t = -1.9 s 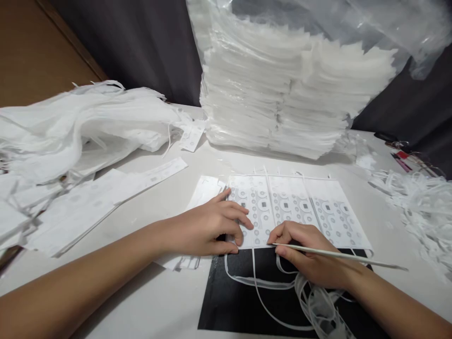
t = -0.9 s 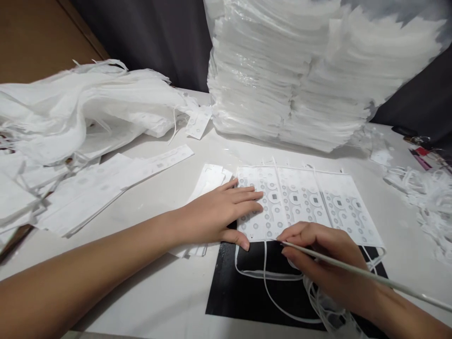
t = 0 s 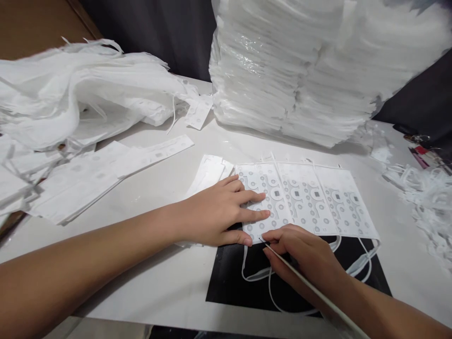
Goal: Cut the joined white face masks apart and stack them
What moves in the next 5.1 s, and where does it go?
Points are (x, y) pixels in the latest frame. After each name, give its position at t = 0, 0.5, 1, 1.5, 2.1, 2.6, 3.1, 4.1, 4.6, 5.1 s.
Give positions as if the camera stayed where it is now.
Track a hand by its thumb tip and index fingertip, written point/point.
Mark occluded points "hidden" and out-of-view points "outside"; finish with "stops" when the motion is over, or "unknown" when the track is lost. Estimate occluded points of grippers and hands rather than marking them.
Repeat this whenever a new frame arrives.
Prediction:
white pen-style craft knife: (311, 287) (301, 324) (330, 309) (333, 256) (334, 262) (369, 277) (366, 251) (338, 309) (392, 253) (393, 255)
left hand: (253, 246)/(270, 217) (253, 247)/(270, 216) (247, 248)/(265, 216) (252, 248)/(267, 231) (249, 248)/(268, 233) (242, 244)/(257, 241) (254, 239)/(261, 232) (257, 286)/(277, 233) (270, 273)/(276, 236) unknown
right hand: (271, 250)/(271, 257) (275, 258)/(271, 272) (293, 240)/(287, 252) (280, 241)/(284, 247) (279, 240)/(282, 248) (304, 231)/(296, 231) (304, 234)/(312, 247) (310, 243)/(298, 246) (327, 237)/(337, 247) (326, 236)/(334, 246)

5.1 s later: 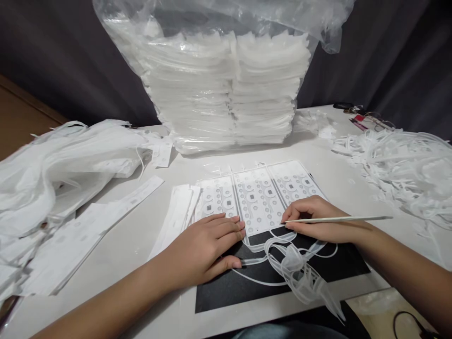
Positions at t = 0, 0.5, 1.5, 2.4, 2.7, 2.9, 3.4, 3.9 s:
white pen-style craft knife: (335, 219) (339, 245) (333, 230) (327, 256) (357, 216) (356, 212) stops
right hand: (288, 223)/(296, 229) (294, 211)/(289, 215) (282, 227)/(283, 234) (286, 217)/(276, 217) (308, 216)/(319, 221) stops

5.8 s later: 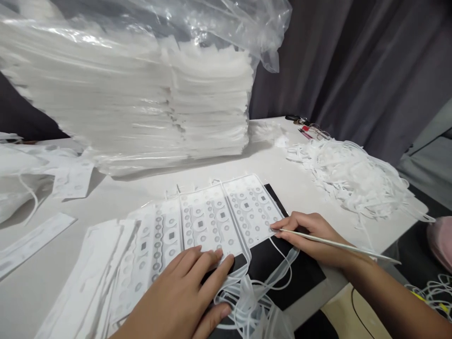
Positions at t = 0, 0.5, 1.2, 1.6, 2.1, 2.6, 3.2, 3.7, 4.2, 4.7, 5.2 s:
white pen-style craft knife: (334, 244) (339, 236) (332, 277) (334, 267) (339, 265) (330, 258) (333, 260) (325, 267) (316, 276) (326, 272) (347, 267)
left hand: (229, 302)/(238, 261) (231, 301)/(237, 260) (232, 298)/(238, 259) (226, 305)/(238, 260) (252, 235)/(250, 243) (259, 230)/(260, 240) (260, 230)/(262, 238) (260, 230)/(262, 241) (261, 229)/(261, 242) (259, 230)/(260, 241) (260, 231)/(260, 236)
right hand: (281, 233)/(286, 239) (290, 232)/(297, 238) (286, 236)/(283, 243) (300, 223)/(297, 226) (298, 231)/(295, 239) (298, 234)/(301, 242) (292, 233)/(294, 239) (291, 235)/(288, 239) (293, 233)/(294, 251) (295, 235)/(290, 239) (301, 227)/(301, 232)

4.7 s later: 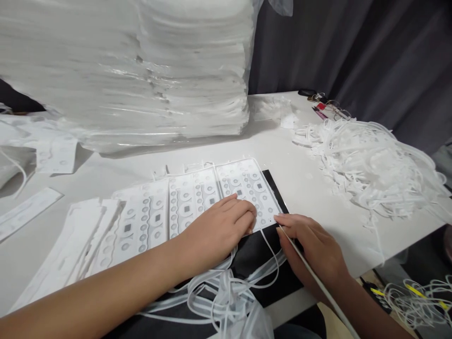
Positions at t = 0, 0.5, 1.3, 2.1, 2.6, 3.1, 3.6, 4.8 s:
white pen-style craft knife: (316, 279) (343, 278) (430, 208) (287, 200) (293, 178) (301, 174) (293, 202) (281, 198)
strip of joined white patterned face masks: (194, 202) (194, 202) (191, 221) (203, 239) (211, 250) stops
left hand: (246, 223)/(247, 234) (247, 224)/(247, 229) (208, 273)/(211, 225) unknown
right hand: (286, 232)/(280, 236) (294, 226)/(293, 231) (393, 175)/(386, 181) (238, 204)/(244, 205) (251, 184)/(259, 189) (259, 183)/(268, 188) (259, 188)/(263, 198) (242, 195)/(244, 200)

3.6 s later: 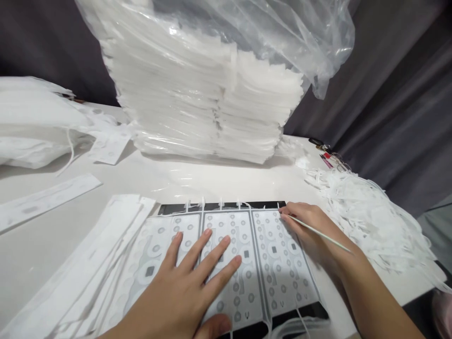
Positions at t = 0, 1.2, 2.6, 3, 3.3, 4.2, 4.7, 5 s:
white pen-style craft knife: (316, 233) (305, 226) (308, 220) (306, 222) (305, 229) (285, 227) (284, 226) (278, 245)
left hand: (233, 310)/(244, 261) (230, 312)/(243, 261) (224, 317)/(243, 266) (225, 320)/(245, 267) (227, 312)/(243, 263) outside/(247, 275) outside/(248, 278) outside/(248, 279)
right hand: (286, 213)/(286, 223) (268, 216)/(267, 222) (270, 221)/(269, 222) (270, 220)/(269, 222) (268, 223)/(265, 225) (250, 218)/(249, 224) (249, 219)/(247, 225) (246, 224)/(244, 233)

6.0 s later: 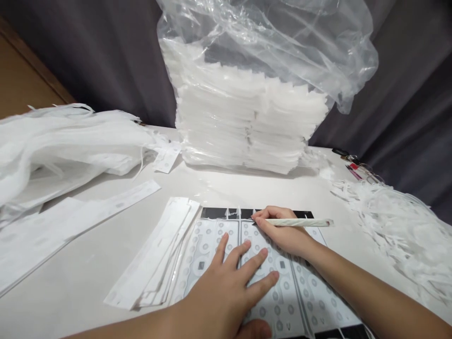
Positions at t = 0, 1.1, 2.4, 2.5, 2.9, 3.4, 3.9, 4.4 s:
white pen-style craft knife: (293, 222) (269, 225) (258, 219) (259, 219) (249, 220) (245, 233) (268, 220) (270, 212)
left hand: (263, 332)/(281, 277) outside/(282, 290) outside/(284, 292) outside/(284, 294) stops
right hand: (258, 218)/(261, 228) (235, 223)/(238, 231) (224, 220)/(228, 228) (222, 221)/(227, 227) (213, 222)/(217, 230) (212, 230)/(214, 239) (230, 219)/(237, 228) (236, 221)/(242, 229)

